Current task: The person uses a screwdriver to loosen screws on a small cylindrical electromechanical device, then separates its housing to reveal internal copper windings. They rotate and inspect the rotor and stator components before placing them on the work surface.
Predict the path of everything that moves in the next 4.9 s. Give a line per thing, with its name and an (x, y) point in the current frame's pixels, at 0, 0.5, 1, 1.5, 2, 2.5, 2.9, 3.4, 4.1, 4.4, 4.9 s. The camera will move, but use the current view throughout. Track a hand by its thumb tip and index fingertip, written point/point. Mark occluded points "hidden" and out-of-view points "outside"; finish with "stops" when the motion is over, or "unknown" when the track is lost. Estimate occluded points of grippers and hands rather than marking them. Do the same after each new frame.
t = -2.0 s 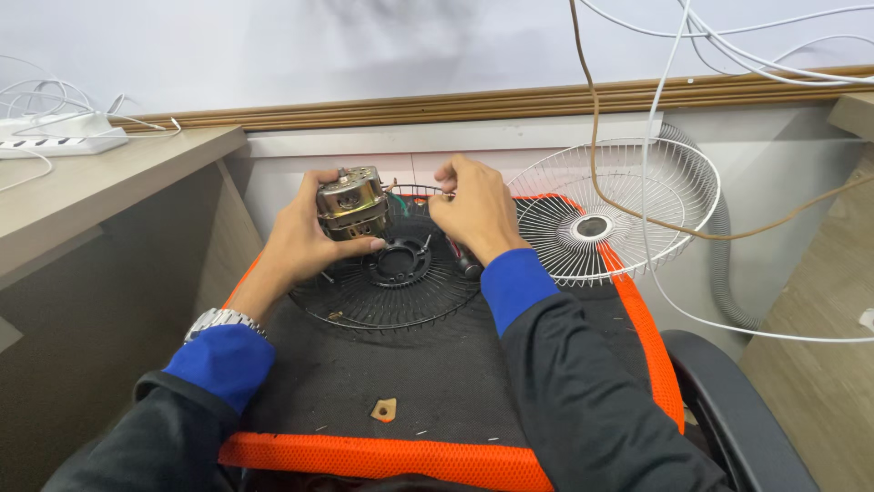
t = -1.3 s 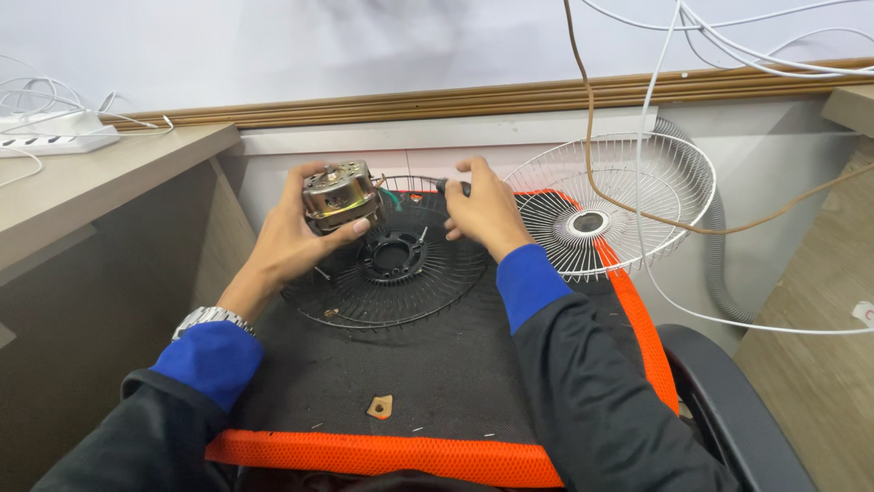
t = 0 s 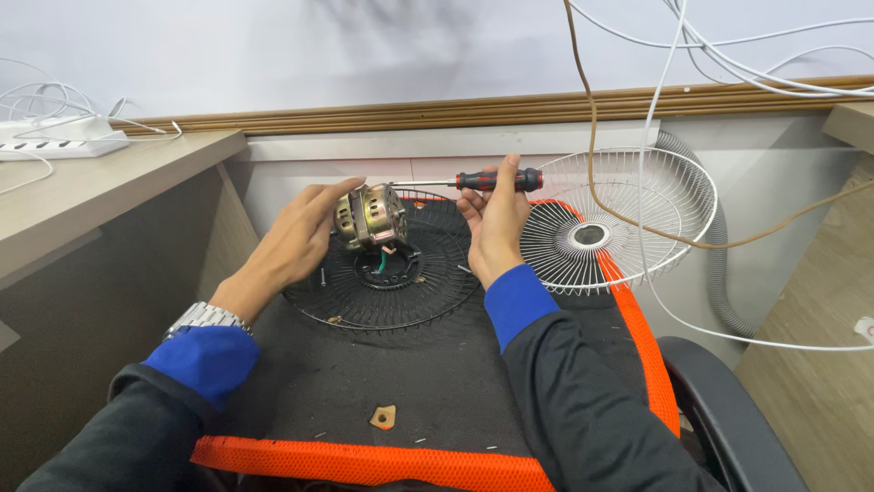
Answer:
small metal fan motor: (370, 217) (387, 233) (376, 227) (367, 225) (360, 221) (362, 224) stops
red and black screwdriver: (468, 182) (453, 176) (453, 168) (452, 168) (452, 174) (439, 181) stops
left hand: (333, 217)/(356, 183) (385, 287)/(372, 180) (392, 236)/(370, 189) (362, 225)/(367, 188) (357, 216)/(340, 196) (358, 214)/(356, 189) (356, 216)/(357, 191) (357, 218)/(358, 192) (359, 222)/(359, 192) (356, 221)/(357, 191) (352, 217)/(327, 198)
right hand: (513, 156)/(485, 177) (503, 154)/(475, 185) (510, 155)/(483, 171) (511, 153)/(487, 163) (515, 154)/(490, 170) (493, 152)/(472, 167) (492, 154)/(469, 169) (482, 154)/(489, 143) (476, 156)/(493, 132) stops

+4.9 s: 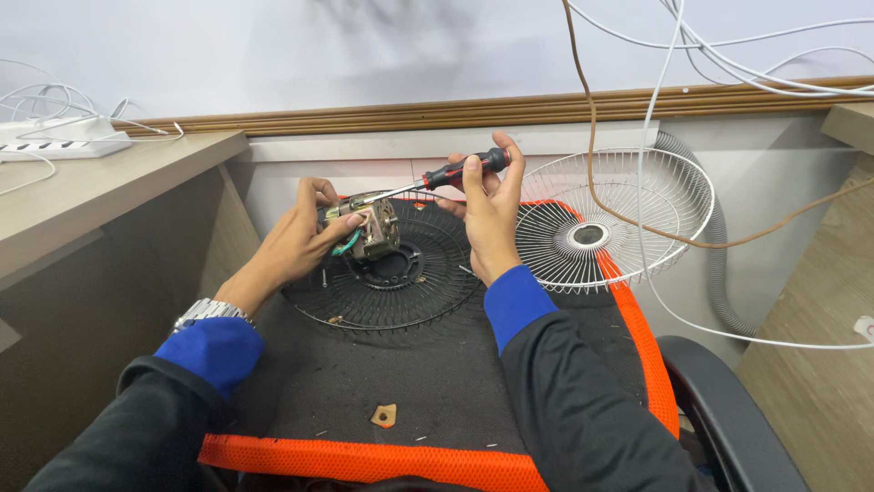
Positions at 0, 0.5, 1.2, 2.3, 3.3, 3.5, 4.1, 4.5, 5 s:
right hand: (476, 159)/(493, 135) (471, 160)/(494, 134) (466, 160)/(499, 133) (471, 160)/(502, 127) (481, 156)/(499, 131) (486, 157)/(500, 136) (480, 161)/(506, 138) (484, 164)/(503, 144) (489, 166)/(502, 150)

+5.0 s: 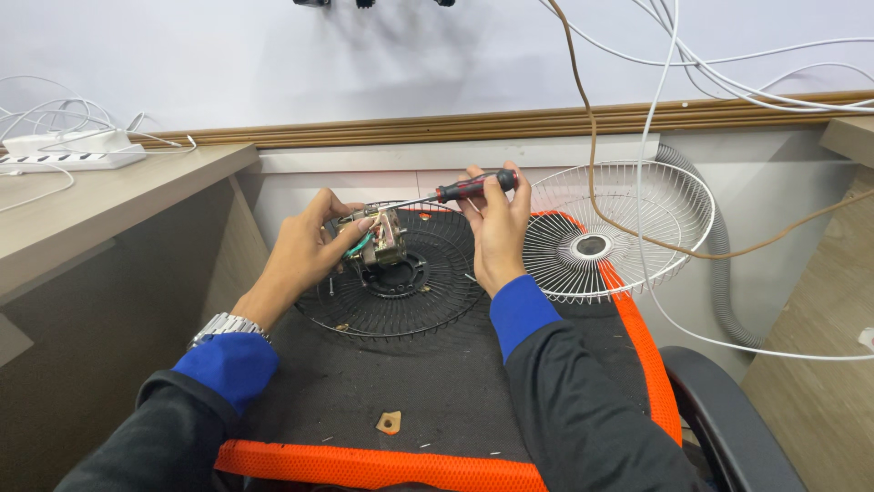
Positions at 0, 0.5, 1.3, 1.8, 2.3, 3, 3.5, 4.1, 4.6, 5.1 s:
red and black screwdriver: (445, 193) (444, 192) (431, 177) (435, 191) (438, 193) (434, 191) (436, 193) stops
right hand: (494, 176)/(507, 161) (494, 176)/(495, 164) (476, 138)/(471, 139) (485, 166)/(479, 163) (486, 172)/(482, 168) (477, 172)/(478, 168) (485, 173)/(479, 169) (486, 176)/(477, 174) (488, 177)/(479, 169) (483, 189)/(481, 174)

